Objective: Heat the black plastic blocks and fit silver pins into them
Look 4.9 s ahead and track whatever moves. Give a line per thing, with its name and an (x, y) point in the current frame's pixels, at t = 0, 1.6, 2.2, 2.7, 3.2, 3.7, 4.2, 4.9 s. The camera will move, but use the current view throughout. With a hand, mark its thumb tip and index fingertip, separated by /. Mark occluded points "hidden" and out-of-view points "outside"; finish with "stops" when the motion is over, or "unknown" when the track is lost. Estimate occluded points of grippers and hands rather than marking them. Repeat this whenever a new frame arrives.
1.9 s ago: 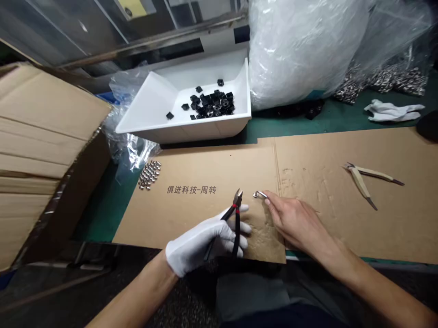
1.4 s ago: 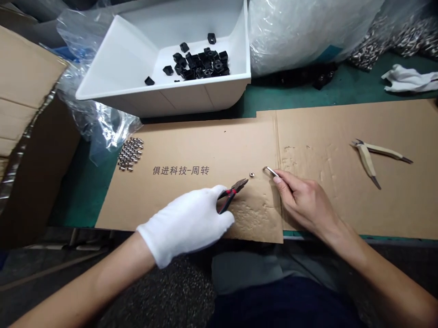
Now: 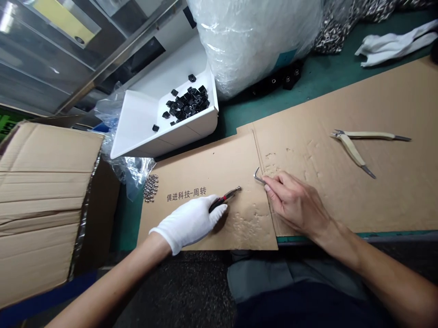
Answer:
red and black handled pliers: (224, 198) (233, 236) (231, 233) (232, 234) (232, 233) (232, 233) (239, 234) (241, 235)
metal hex key: (261, 180) (275, 169) stops
cream handled cutters: (356, 143) (255, 206) (256, 206) (254, 205) (251, 208) (248, 206) (245, 206) (244, 206)
small silver pin: (240, 189) (236, 209) (238, 209) (239, 209) (238, 209) (238, 209) (243, 208) (245, 208)
left hand: (228, 205)/(223, 208) (230, 230)/(242, 243) (229, 229)/(238, 242) (231, 230)/(238, 242) (230, 230)/(237, 238) (228, 234)/(238, 237) (240, 232)/(243, 241) (239, 233)/(245, 241)
right hand: (271, 186)/(261, 178) (242, 213)/(247, 207) (243, 216)/(248, 208) (239, 215)/(250, 211) (234, 213)/(248, 219) (229, 212)/(245, 218) (224, 211)/(245, 221) (224, 209)/(245, 223)

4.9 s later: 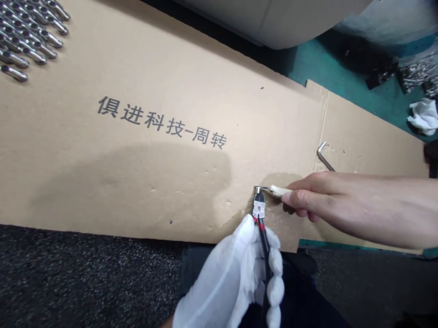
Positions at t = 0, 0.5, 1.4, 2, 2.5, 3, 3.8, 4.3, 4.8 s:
right hand: (287, 194)/(286, 218) (289, 210)/(295, 225) (291, 200)/(294, 225) (305, 225)/(304, 231) (283, 202)/(308, 234) (279, 197)/(304, 231) (283, 197)/(302, 229) stops

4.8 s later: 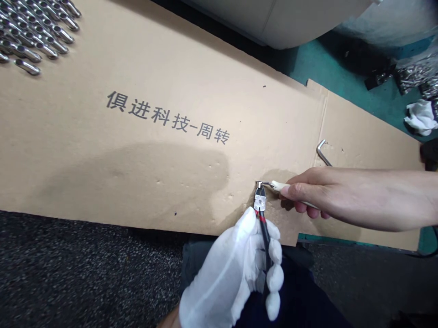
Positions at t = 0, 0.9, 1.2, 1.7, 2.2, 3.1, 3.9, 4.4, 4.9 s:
cream handled cutters: (281, 187) (280, 187) (280, 187) (276, 185) (276, 185) (280, 187) (276, 185) (271, 184) (270, 185)
left hand: (252, 214)/(278, 234) (252, 215)/(276, 233) (254, 216)/(276, 232) (256, 218)/(277, 234) (261, 216)/(279, 235) (255, 212)/(281, 232) (251, 216)/(277, 227) stops
right hand: (282, 189)/(300, 221) (284, 190)/(302, 221) (281, 189)/(303, 220) (279, 189)/(303, 219) (272, 194)/(294, 219) (272, 186)/(284, 210) (275, 185)/(283, 208) (276, 188)/(283, 207) (263, 187)/(287, 213)

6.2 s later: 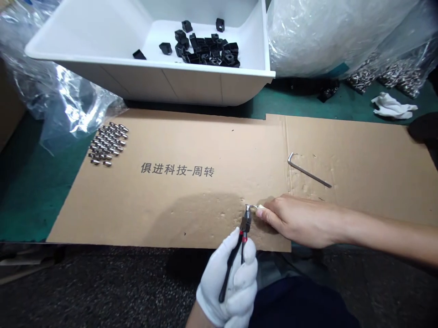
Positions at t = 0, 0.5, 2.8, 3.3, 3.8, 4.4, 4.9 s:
red and black handled pliers: (243, 239) (244, 252) hidden (96, 223) (59, 183) (62, 179) (59, 165)
cream handled cutters: (261, 210) (284, 205) (247, 13) hidden hidden (277, 175) (278, 174)
small silver pin: (248, 208) (250, 215) hidden (105, 198) hidden hidden hidden
left hand: (242, 238)/(245, 259) (243, 243)/(245, 279) unknown
right hand: (258, 212)/(276, 228) (270, 215)/(273, 221) (229, 11)/(234, 18) unknown

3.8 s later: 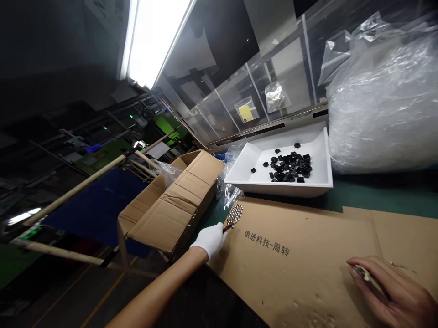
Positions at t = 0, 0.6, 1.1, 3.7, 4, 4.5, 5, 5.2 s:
red and black handled pliers: (224, 229) (224, 228) (225, 222) hidden hidden hidden hidden (305, 271)
cream handled cutters: hidden (365, 277) (365, 275) outside (428, 178) outside (430, 154) outside
bunch of black plastic blocks: (430, 179) (430, 179) (430, 179) outside (437, 212) (418, 205) (412, 197) (418, 204)
left hand: (227, 234)/(222, 232) (226, 232)/(221, 231) (222, 225)/(223, 227) (335, 251)/(328, 230) (377, 181)/(363, 166) (383, 174)/(379, 169) (400, 165)/(389, 160) (413, 167)/(400, 163)

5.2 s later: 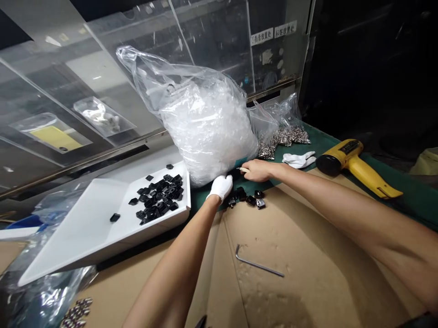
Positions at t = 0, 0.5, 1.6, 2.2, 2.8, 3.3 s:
red and black handled pliers: (202, 323) (202, 323) (202, 323) outside (208, 326) (196, 321)
cream handled cutters: (244, 170) (260, 194) (289, 287) (310, 258) (321, 248) (322, 248)
bunch of black plastic blocks: (245, 197) (247, 204) (263, 240) stops
left hand: (235, 174)/(232, 172) (239, 185)/(244, 183) outside outside/(185, 325) outside/(196, 321) outside/(195, 313)
right hand: (241, 177)/(241, 172) (255, 202)/(252, 195) (296, 294)/(285, 281) (308, 263)/(311, 257) (317, 252)/(318, 240) (318, 252)/(318, 236)

